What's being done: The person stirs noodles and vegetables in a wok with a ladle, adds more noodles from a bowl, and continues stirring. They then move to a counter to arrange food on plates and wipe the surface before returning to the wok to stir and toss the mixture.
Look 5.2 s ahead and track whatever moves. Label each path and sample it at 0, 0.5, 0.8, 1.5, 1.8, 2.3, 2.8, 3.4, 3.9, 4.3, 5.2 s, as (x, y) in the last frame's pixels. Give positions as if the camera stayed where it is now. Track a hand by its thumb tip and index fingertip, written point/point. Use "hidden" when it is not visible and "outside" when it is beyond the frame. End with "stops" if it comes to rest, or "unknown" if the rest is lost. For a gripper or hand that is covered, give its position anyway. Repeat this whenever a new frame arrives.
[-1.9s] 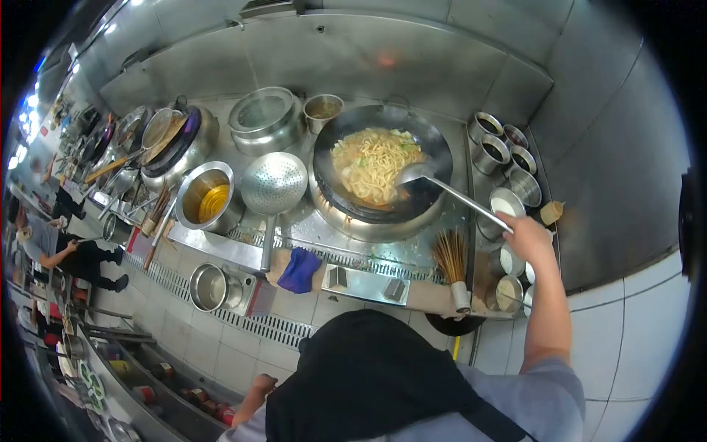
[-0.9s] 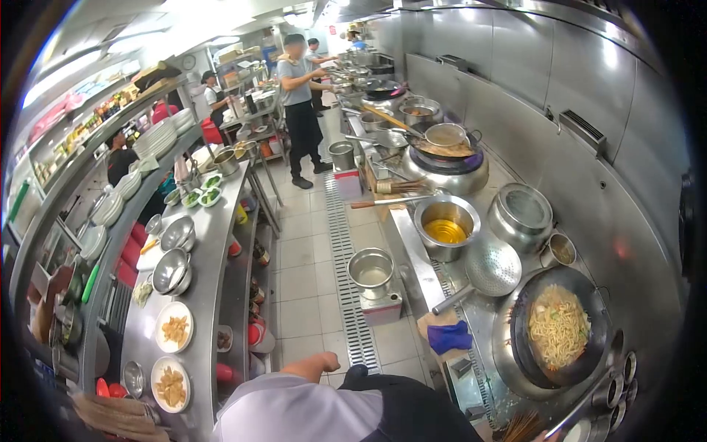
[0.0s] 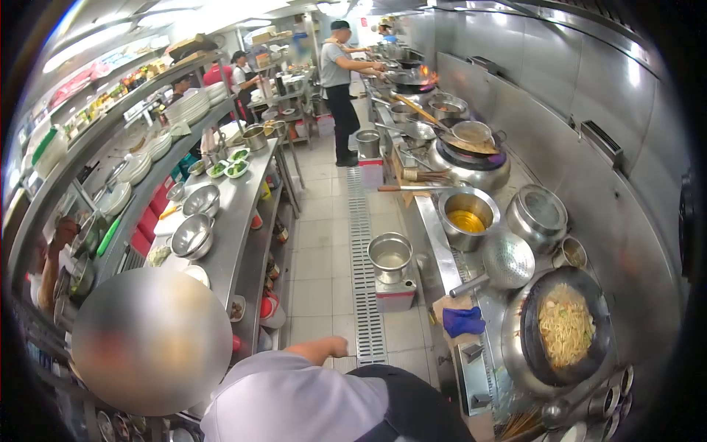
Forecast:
long steel ladle with wooden grip: (549, 415) (565, 435) (557, 423) (603, 421) (611, 423) (611, 415) (572, 359) (568, 359) (566, 363) (585, 348) (571, 374)
left hand: (345, 354)/(337, 352) (295, 366)/(296, 360) (303, 367)/(302, 362) (353, 387)/(347, 384) (342, 384)/(338, 381) (336, 378)/(335, 376) (327, 378)/(323, 376) (310, 373)/(309, 371) (321, 369)/(319, 367) (315, 368)/(317, 366) (337, 369)/(332, 368)
right hand: (498, 441)/(510, 440) outside (522, 441)/(536, 440) (580, 437)/(581, 435) (584, 441)/(587, 438) (582, 438)/(587, 433) (548, 400)/(555, 385) (545, 405)/(561, 389) (545, 411)/(561, 393) (562, 386)/(575, 373) (542, 424)/(558, 408)

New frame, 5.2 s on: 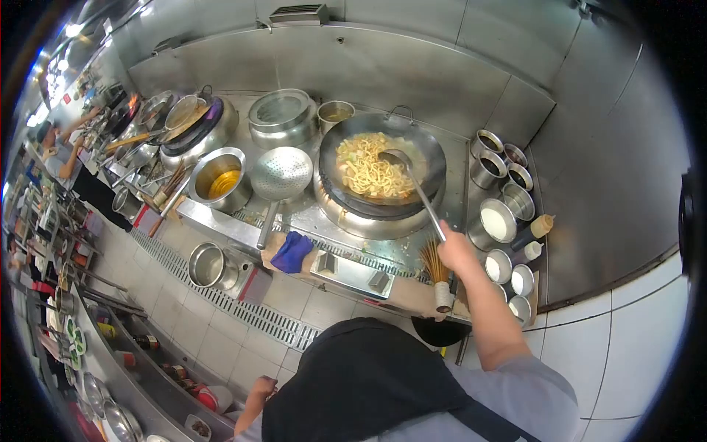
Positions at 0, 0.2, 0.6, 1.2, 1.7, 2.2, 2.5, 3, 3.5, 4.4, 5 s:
long steel ladle with wooden grip: (421, 193) (428, 194) (408, 200) (464, 211) (438, 258) hidden hidden hidden hidden hidden hidden
left hand: (275, 381)/(273, 384) (268, 371)/(271, 376) (281, 401)/(278, 399) (274, 406)/(272, 405) (260, 410)/(258, 409) outside outside outside outside outside outside
right hand: (446, 246)/(445, 222) (456, 254)/(454, 228) (439, 256)/(438, 232) (449, 260)/(458, 240) (422, 287)/(435, 271) (382, 285)/(385, 272) (325, 322)/(314, 308) (297, 346)/(284, 339) (260, 395)/(250, 390) outside/(173, 437) outside/(172, 440)

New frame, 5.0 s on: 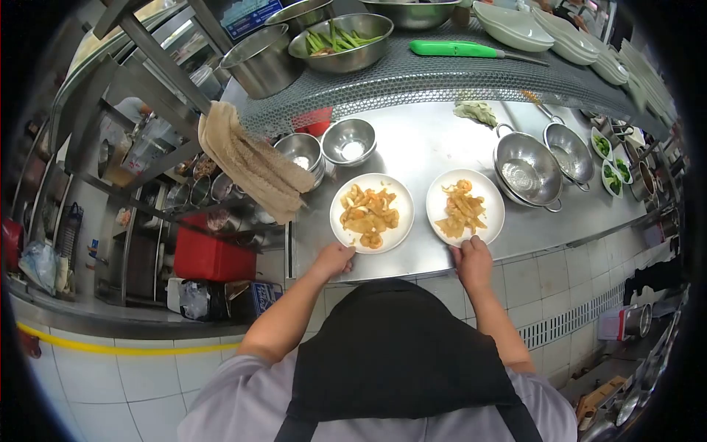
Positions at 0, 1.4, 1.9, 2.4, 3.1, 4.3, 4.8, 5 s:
beige towel: (252, 164) (251, 185) (259, 187) (254, 185) (259, 175) (262, 163) stops
small steel cup of chopped greens: (202, 191) (202, 191) (202, 191) (202, 191) (200, 192) (202, 256) (373, 166) (407, 142)
left hand: (352, 248)/(347, 255) (250, 249)/(263, 235) (273, 277)/(281, 277) (261, 275)/(270, 276) (207, 206)/(205, 204) (195, 265)/(199, 257) (183, 180)/(181, 162) (185, 107)/(165, 88)
right hand: (453, 249)/(464, 251) (230, 213)/(231, 216) (251, 215)/(244, 239) (252, 211)/(242, 235) (267, 209)/(255, 233) (226, 277)/(237, 249) (374, 193)/(396, 187) (408, 152)/(420, 151)

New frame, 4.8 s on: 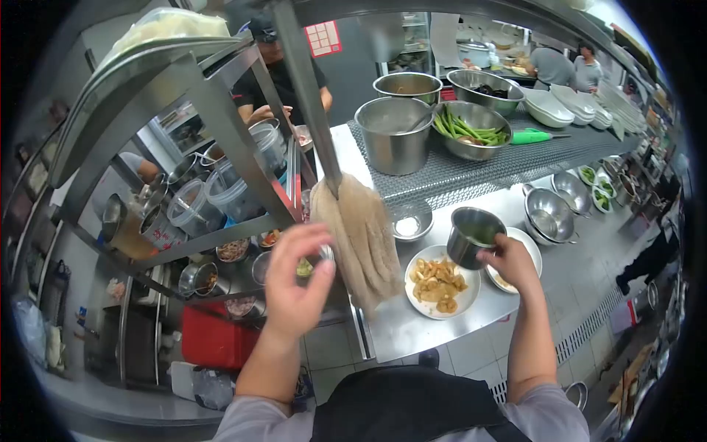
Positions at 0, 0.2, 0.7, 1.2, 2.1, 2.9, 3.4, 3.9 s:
small steel cup of chopped greens: (475, 236) (475, 212) hidden hidden (458, 200) stops
left hand: (329, 264)/(327, 240) (333, 168)/(299, 135) (340, 155)/(308, 138) (340, 154)/(314, 137) (342, 151)/(311, 134) (344, 155)/(315, 137) (351, 155)/(317, 139) (351, 160)/(309, 140)
right hand: (478, 259)/(489, 251) (475, 221)/(482, 218) (449, 215)/(449, 208) (553, 166)/(551, 152) (538, 124)/(542, 127) (537, 123)/(539, 125) (537, 123)/(538, 127) (546, 124)/(547, 121)

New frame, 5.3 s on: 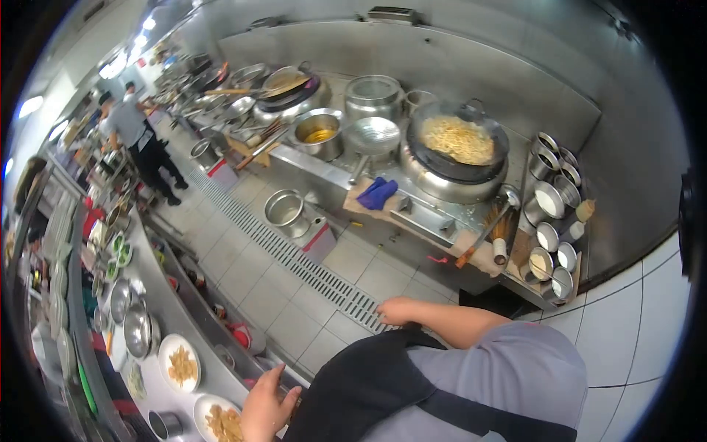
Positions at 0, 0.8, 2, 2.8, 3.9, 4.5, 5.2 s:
long steel ladle with wooden grip: (489, 228) (499, 214) (503, 136) (486, 123) (487, 154) (477, 147) (487, 134)
left hand: (296, 390)/(278, 367) (419, 239)/(413, 224) (458, 161)/(445, 163) (454, 160)/(442, 161) (455, 160)/(443, 162) (451, 158)/(447, 155) (405, 185)/(407, 178)
right hand: (383, 322)/(380, 313) (466, 251)/(472, 249) (501, 175)/(505, 174) (498, 148)/(500, 142) (486, 187)/(492, 185) (480, 180)/(479, 181) (493, 168)/(492, 166)

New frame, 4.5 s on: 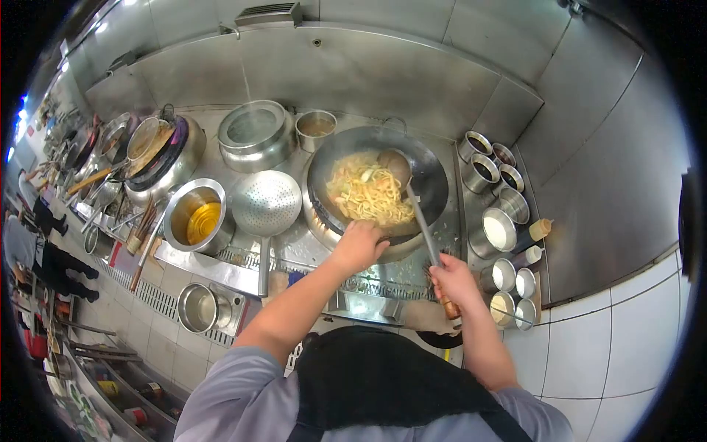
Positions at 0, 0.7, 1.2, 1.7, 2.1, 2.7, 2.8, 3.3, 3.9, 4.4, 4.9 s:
long steel ladle with wooden grip: (420, 219) (431, 195) (432, 205) (430, 175) (410, 178) (411, 182) (405, 186) (392, 215) (390, 226) (396, 232) (391, 235)
large perforated steel skimmer: (267, 208) (267, 208) (267, 208) (267, 208) (267, 208) (267, 208) (267, 208) (267, 208) (267, 212) (269, 214) (279, 226)
left hand: (386, 242)/(377, 236) (335, 304)/(334, 295) (333, 302)/(333, 293) (336, 307)/(335, 301) (326, 307)/(326, 303) (316, 301)/(315, 298) (311, 298)/(311, 294) (257, 283)/(252, 279) (270, 269)/(272, 273) (271, 294)/(269, 291) (277, 317)/(273, 313)
right hand: (430, 268)/(427, 265) (446, 249)/(441, 239) (445, 254)/(447, 239) (437, 210)/(435, 207) (444, 211)/(441, 194) (432, 223)/(430, 219) (426, 230)/(423, 227) (418, 264)/(413, 261) (415, 272)/(416, 276) (428, 286)/(424, 282) (421, 290)/(420, 292)

